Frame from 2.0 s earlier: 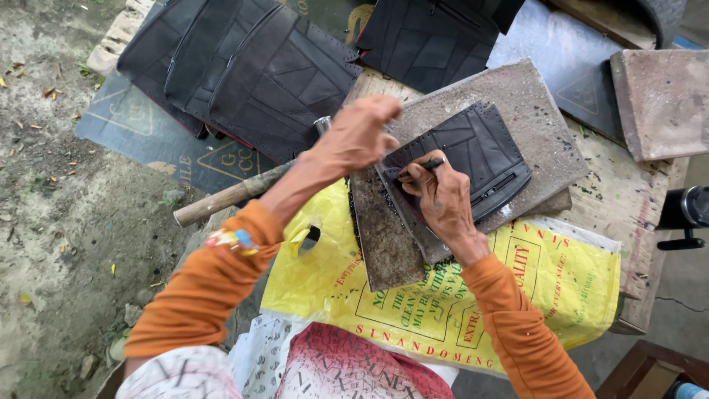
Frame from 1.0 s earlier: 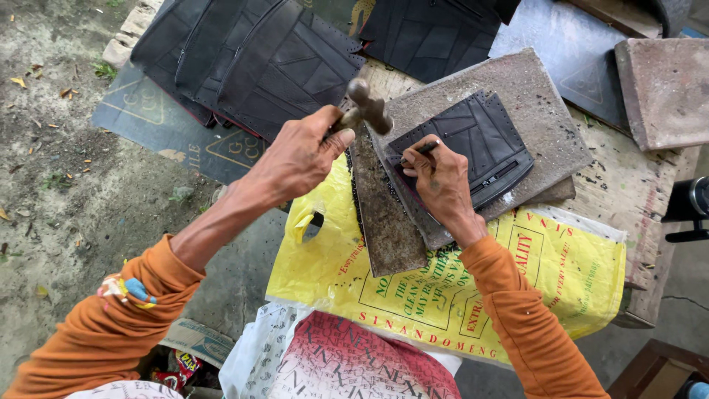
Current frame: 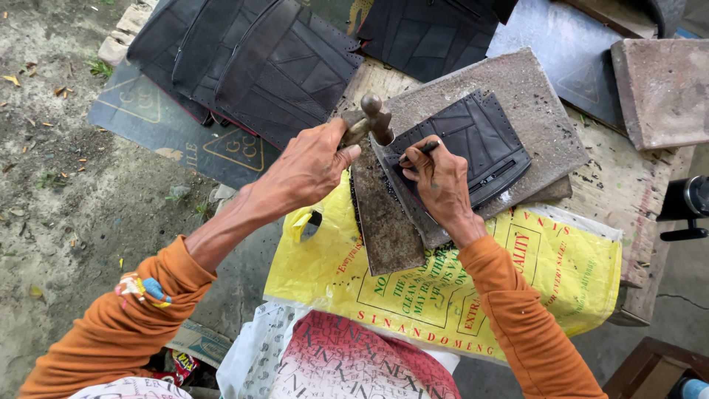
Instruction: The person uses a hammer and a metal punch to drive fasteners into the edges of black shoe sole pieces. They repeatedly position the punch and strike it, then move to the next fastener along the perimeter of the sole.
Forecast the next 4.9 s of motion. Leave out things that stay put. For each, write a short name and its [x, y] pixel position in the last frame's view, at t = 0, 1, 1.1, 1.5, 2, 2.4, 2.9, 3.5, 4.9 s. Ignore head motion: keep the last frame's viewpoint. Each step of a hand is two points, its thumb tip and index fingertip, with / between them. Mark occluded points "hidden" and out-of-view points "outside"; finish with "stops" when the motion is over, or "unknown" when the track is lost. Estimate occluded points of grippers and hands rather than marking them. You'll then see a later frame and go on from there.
ball-peen hammer with wooden handle: [338, 139] [425, 34] [414, 107] [363, 130] [363, 129] [398, 135] [388, 147] [371, 134] [377, 137]
thin metal punch: [418, 153] [409, 150] [409, 152] [420, 154] [419, 155] [414, 159] [419, 161] [423, 159] [426, 165]
left hand: [358, 148]/[336, 145] [435, 79]/[421, 60] [416, 122]/[397, 117] [370, 148]/[340, 145] [375, 145]/[345, 143] [401, 145]/[375, 138] [397, 160]/[372, 153] [379, 151]/[350, 145] [386, 153]/[357, 145]
right hand: [411, 150]/[410, 155] [400, 144]/[408, 152] [398, 148]/[407, 154] [411, 149]/[413, 156] [409, 151]/[414, 158] [401, 153]/[412, 161] [403, 155]/[410, 153] [414, 155]/[419, 163] [417, 159]/[421, 168]

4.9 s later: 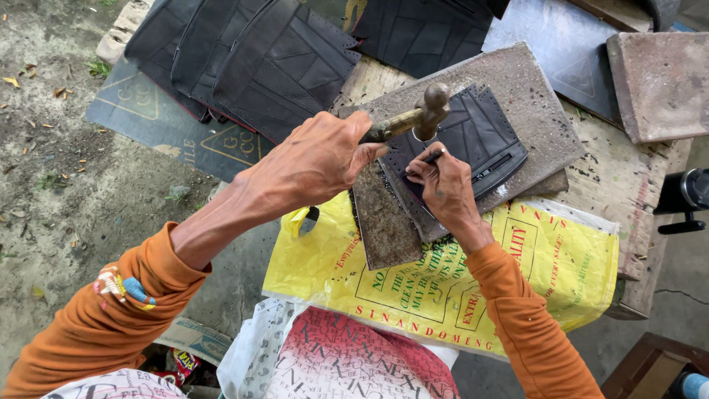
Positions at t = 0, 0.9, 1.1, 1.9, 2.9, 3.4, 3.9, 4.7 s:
ball-peen hammer with wooden handle: [374, 133] [378, 141] [376, 139] [388, 152] [415, 119] [425, 82] [363, 125] [361, 106]
thin metal punch: [424, 162] [429, 163] [431, 162] [417, 165] [424, 166] [420, 166] [461, 172] [436, 146]
black patchwork leather panel with zipper: [456, 149] [456, 149] [456, 149] [456, 149] [456, 149] [456, 149] [456, 149] [436, 123]
left hand: [384, 150]/[355, 142] [383, 158]/[354, 151] [383, 157]/[353, 149] [395, 169]/[368, 164] [416, 148]/[392, 144] [431, 125]/[411, 119] [382, 145]/[357, 139] [381, 128]/[353, 118]
right hand: [415, 156]/[419, 166] [420, 159]/[425, 165] [423, 156]/[425, 166] [409, 161]/[417, 170] [416, 162]/[419, 170] [410, 165]/[419, 170] [460, 160]/[454, 170] [428, 140]/[425, 147]

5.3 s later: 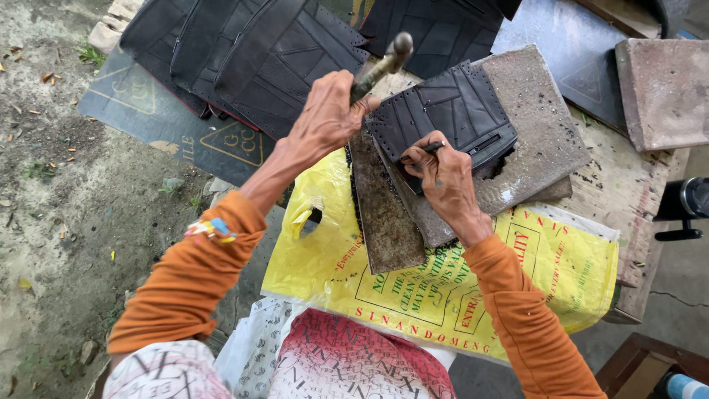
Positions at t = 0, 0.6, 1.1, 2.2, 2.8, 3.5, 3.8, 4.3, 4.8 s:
ball-peen hammer with wooden handle: [357, 91] [364, 114] [419, 81] [379, 122] [431, 62] [353, 147] [353, 141] [353, 139] [412, 108]
left hand: [377, 102]/[348, 102] [384, 131]/[345, 131] [426, 107]/[405, 96] [386, 141]/[355, 135] [427, 107]/[404, 97] [360, 159]/[340, 152] [356, 156]/[338, 148] [357, 155]/[337, 148] [422, 131]/[403, 124]
right hand: [413, 148]/[416, 155] [409, 141]/[411, 150] [402, 142]/[408, 151] [412, 144]/[417, 154] [408, 148]/[415, 156] [427, 144]/[426, 155] [422, 151]/[421, 158] [416, 147]/[419, 159] [413, 147]/[420, 154]

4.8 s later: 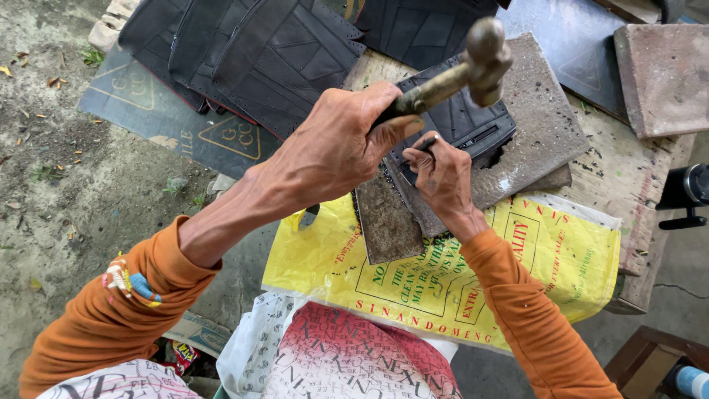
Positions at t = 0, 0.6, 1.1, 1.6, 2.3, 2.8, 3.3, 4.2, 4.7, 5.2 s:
ball-peen hammer with wooden handle: [404, 103] [424, 102] [423, 101] [358, 150] [353, 149] [353, 149] [393, 140] [359, 156] stops
thin metal punch: [420, 150] [419, 152] [417, 152] [435, 156] [432, 159] [427, 161] [421, 162] [442, 162] [438, 163] [431, 167]
left hand: [415, 126]/[396, 120] [425, 133]/[401, 124] [431, 125]/[404, 124] [365, 160]/[345, 155] [357, 162]/[338, 155] [363, 162]/[343, 154] [406, 151]/[375, 150] [364, 166]/[345, 165] stops
right hand: [409, 144]/[417, 151] [413, 147]/[414, 152] [410, 148]/[414, 154] [429, 146]/[428, 156] [425, 156]/[426, 163] [418, 155]/[420, 166] [414, 160]/[418, 161] [434, 159]/[437, 168] [430, 161]/[430, 169] [423, 167]/[428, 173]

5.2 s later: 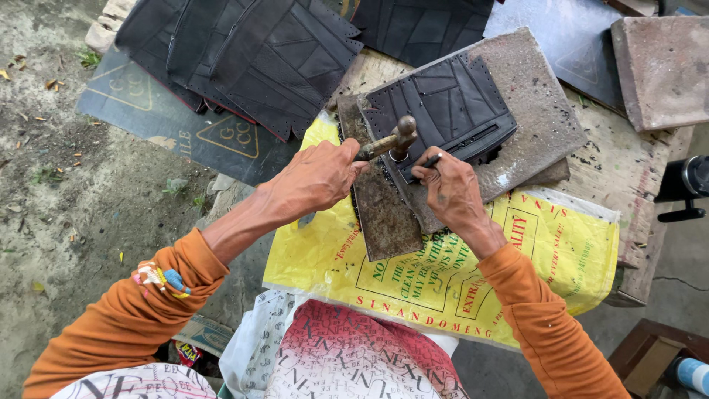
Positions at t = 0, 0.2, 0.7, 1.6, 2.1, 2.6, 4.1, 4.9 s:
ball-peen hammer with wooden handle: [357, 154] [361, 153] [397, 118] [320, 180] stops
thin metal punch: [427, 165] [422, 166] [421, 166] [466, 174] [488, 195] [489, 198] [478, 197] [482, 200]
black patchwork leather panel with zipper: [440, 116] [440, 116] [440, 116] [440, 116] [457, 132] [423, 10] [220, 31] [220, 31]
black patchwork leather panel with zipper: [421, 21] [421, 21] [421, 21] [421, 21] [421, 21] [421, 21] [421, 21] [440, 21]
left hand: [358, 168]/[342, 164] [370, 161]/[346, 160] [400, 146]/[377, 144] [346, 186]/[335, 174] [448, 214]/[448, 168] [333, 1]/outside [279, 109]/[273, 88] [397, 38]/outside
right hand: [419, 166]/[424, 172] [416, 168]/[422, 170] [411, 166]/[422, 167] [479, 148]/[464, 162] [502, 184]/[485, 188] [495, 186]/[482, 191] [481, 184]/[469, 192] [484, 188]/[472, 195]

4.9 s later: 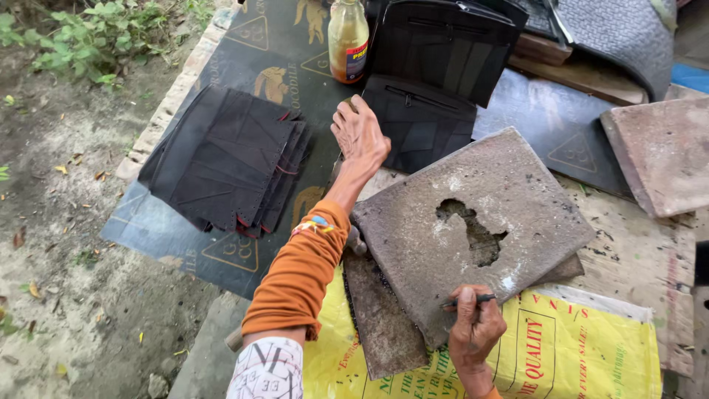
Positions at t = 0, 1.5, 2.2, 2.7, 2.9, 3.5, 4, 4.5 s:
ball-peen hammer with wooden handle: [310, 272] [310, 272] [310, 272] [310, 272] [310, 272] [310, 272] [301, 250] [288, 244]
thin metal punch: [469, 301] [510, 309] [423, 270] [471, 256] [453, 259] [415, 246] [393, 229] [383, 230]
black patchwork leather panel with zipper: [415, 124] [451, 256] [440, 237] [434, 242] [436, 239] [436, 234] stops
left hand: [380, 135]/[355, 97] [392, 251]/[395, 231] [369, 208]/[378, 208] [380, 250]/[386, 225] [382, 246]/[388, 222] [371, 233]/[382, 218] [339, 239]/[332, 214] [297, 251]/[282, 249]
right hand: [469, 289]/[459, 294] [524, 300]/[506, 287] [427, 260]/[414, 267] [477, 250]/[465, 252] [454, 253]/[445, 253] [413, 241]/[409, 242] [389, 225]/[387, 233] [378, 227]/[377, 231]

